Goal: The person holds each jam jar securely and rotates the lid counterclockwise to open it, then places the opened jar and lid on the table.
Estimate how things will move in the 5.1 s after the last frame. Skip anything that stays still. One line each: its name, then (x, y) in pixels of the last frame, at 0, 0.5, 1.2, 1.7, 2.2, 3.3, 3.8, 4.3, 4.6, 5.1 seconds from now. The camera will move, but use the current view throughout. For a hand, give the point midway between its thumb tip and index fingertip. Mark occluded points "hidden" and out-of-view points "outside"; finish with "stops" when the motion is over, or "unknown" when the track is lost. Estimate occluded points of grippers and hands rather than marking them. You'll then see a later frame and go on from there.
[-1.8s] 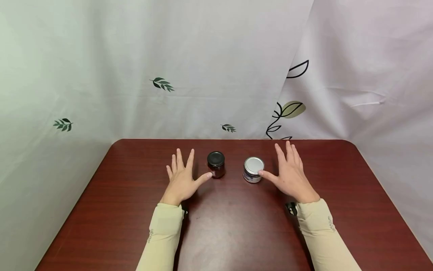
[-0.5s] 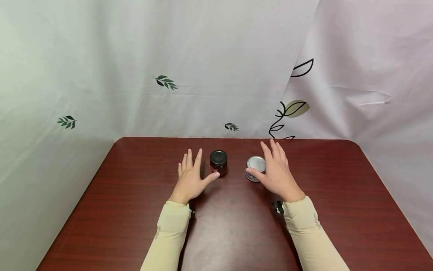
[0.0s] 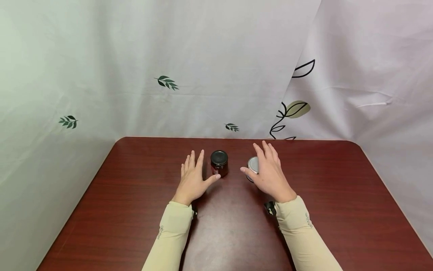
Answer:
left hand: (207, 164) (210, 165) (211, 164) (210, 163) (211, 164) (214, 166) stops
right hand: (246, 157) (238, 156) (230, 155) (225, 155) (221, 155) (214, 158) stops

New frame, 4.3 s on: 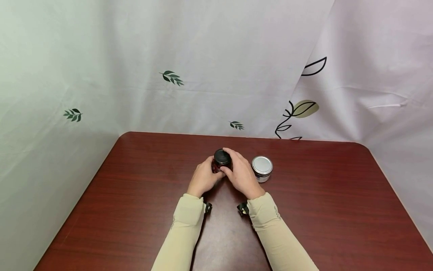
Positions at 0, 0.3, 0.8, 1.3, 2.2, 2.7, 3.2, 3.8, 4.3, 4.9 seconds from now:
glass jar of dark red jam: (221, 166) (220, 166) (219, 165) (219, 163) (218, 159) (216, 159) stops
left hand: (218, 166) (220, 166) (220, 165) (220, 161) (218, 157) (216, 156) (215, 158) (215, 158) (216, 160) (218, 161)
right hand: (219, 158) (219, 158) (218, 158) (219, 155) (219, 153) (217, 152) stops

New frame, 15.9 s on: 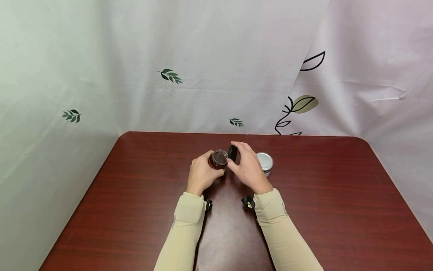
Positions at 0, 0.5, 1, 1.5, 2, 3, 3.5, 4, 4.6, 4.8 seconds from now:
black jar lid with white underside: (233, 154) (234, 154) (234, 155) (233, 157) (233, 159) (232, 164) stops
right hand: (227, 151) (228, 151) (229, 153) (228, 155) (227, 157) (227, 162) (227, 164) stops

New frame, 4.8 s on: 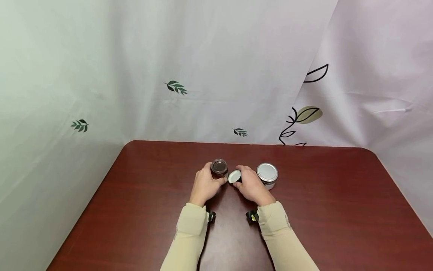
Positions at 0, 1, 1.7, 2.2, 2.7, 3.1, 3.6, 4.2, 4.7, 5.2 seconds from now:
right hand: (232, 176) (233, 176) (234, 178) (235, 178) (233, 177) (234, 173) (233, 173) (238, 168) (246, 166) (256, 165)

